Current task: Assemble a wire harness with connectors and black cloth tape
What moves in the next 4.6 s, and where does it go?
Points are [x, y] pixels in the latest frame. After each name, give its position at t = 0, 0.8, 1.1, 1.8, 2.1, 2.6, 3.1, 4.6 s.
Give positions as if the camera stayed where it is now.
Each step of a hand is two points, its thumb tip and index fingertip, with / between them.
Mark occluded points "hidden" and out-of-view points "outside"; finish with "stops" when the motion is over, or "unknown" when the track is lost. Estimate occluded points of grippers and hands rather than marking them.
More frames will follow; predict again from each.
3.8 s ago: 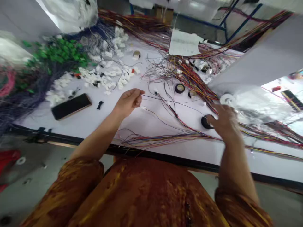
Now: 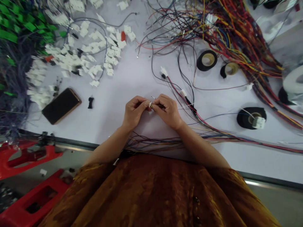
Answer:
multicolored wire harness with white connectors: [195, 112] [195, 115] [194, 113] [194, 114] [194, 113] [198, 114] [192, 113] [187, 116]
right hand: [152, 105]/[155, 109] [152, 103]/[155, 105] [152, 105]/[156, 109] [152, 109]/[155, 111] [152, 107]/[153, 110] [164, 93]/[162, 92] [153, 103]/[153, 105] [148, 104]/[149, 105]

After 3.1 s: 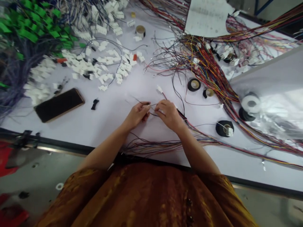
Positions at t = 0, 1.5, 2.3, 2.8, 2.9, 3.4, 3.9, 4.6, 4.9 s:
multicolored wire harness with white connectors: [186, 120] [183, 122] [189, 130] [194, 138] [187, 134] [189, 136] [189, 138] [174, 147] [176, 149]
large black cloth tape roll: [224, 129] [224, 129] [224, 129] [224, 129] [224, 129] [224, 129] [237, 129] [178, 138] [183, 139]
left hand: [153, 107]/[151, 106] [151, 106]/[148, 108] [145, 113]/[145, 109] [160, 125]/[155, 123] [159, 126]/[154, 124] [160, 129]/[155, 126] [160, 128]/[157, 126] [162, 130]/[161, 128] [161, 128]/[160, 131]
right hand: [155, 110]/[154, 112] [151, 110]/[151, 111] [161, 119]/[160, 119] [174, 126]/[171, 120] [216, 124]/[209, 119] [236, 126]/[234, 125] [237, 125]/[238, 118] [181, 128]/[176, 123] [186, 125]/[179, 124]

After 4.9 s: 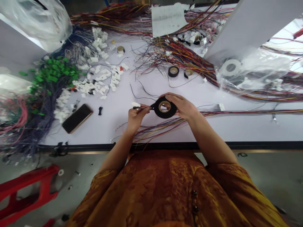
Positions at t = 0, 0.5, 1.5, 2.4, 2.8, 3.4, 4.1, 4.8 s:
multicolored wire harness with white connectors: [168, 122] [163, 126] [175, 120] [170, 115] [174, 117] [179, 113] [173, 117] [179, 118]
large black cloth tape roll: [165, 107] [160, 114] [161, 103] [162, 117] [169, 103] [159, 103] [177, 104] [176, 102]
left hand: [149, 108]/[150, 111] [149, 105]/[150, 107] [162, 114]/[159, 113] [152, 100]/[150, 105] [154, 99]/[152, 105] [152, 103]/[154, 107] [163, 107]/[160, 104] [162, 106]/[161, 108]
right hand: [164, 96]/[161, 99] [156, 113]/[154, 108] [160, 100]/[164, 96] [173, 112]/[167, 111] [173, 107]/[173, 111] [165, 95]/[167, 96] [179, 106]/[180, 92] [176, 104]/[180, 91]

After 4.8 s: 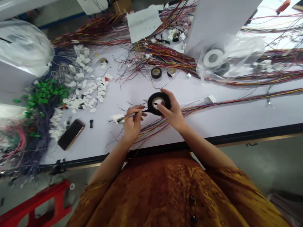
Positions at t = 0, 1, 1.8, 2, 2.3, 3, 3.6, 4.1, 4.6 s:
multicolored wire harness with white connectors: [161, 120] [168, 117] [166, 112] [168, 113] [165, 107] [163, 113] [168, 115] [168, 107] [169, 119]
large black cloth tape roll: [159, 103] [156, 115] [178, 103] [178, 104] [153, 111] [164, 101] [155, 110] [160, 107] hidden
left hand: [141, 111]/[141, 113] [153, 127]/[157, 127] [159, 112]/[159, 107] [158, 110]/[159, 109] [153, 99]/[149, 102] [153, 111]/[152, 114] [162, 120]/[163, 122] [155, 105]/[153, 108] [162, 121]/[165, 119]
right hand: [157, 106]/[159, 92] [150, 122]/[154, 120] [176, 104]/[178, 91] [177, 104]/[179, 94] [158, 130]/[153, 119] [162, 105]/[162, 89] [155, 109]/[155, 101] [168, 120]/[163, 117] unknown

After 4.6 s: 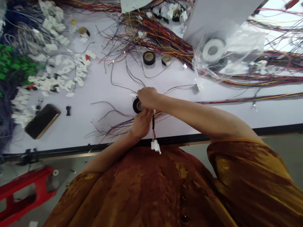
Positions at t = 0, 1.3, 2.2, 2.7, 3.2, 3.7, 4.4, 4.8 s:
multicolored wire harness with white connectors: [159, 113] [161, 112] [153, 105] [154, 103] [151, 99] [157, 97] [148, 104] [148, 100]
large black cloth tape roll: hidden hidden [161, 102] [169, 91] [178, 81] stops
left hand: [150, 115]/[154, 113] [152, 113]/[157, 109] [154, 100]/[152, 100] [151, 100]/[149, 101] [147, 98]/[146, 97] [119, 124]/[118, 123] [89, 120]/[86, 114] [110, 141]/[118, 138]

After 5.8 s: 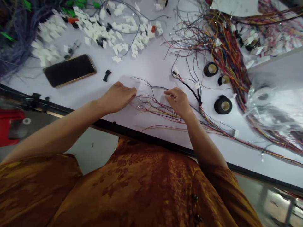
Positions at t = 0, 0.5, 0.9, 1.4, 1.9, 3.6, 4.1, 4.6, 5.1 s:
left hand: [133, 97]/[132, 98] [138, 94]/[141, 89] [131, 81]/[128, 79] [132, 101]/[133, 96] [124, 99]/[125, 93] [129, 101]/[132, 98] [123, 92]/[122, 90] [173, 124]/[178, 117] [170, 120]/[173, 106]
right hand: [166, 95]/[163, 94] [156, 102]/[151, 104] [183, 116]/[183, 115] [199, 109]/[197, 112] [197, 114]/[199, 119] unknown

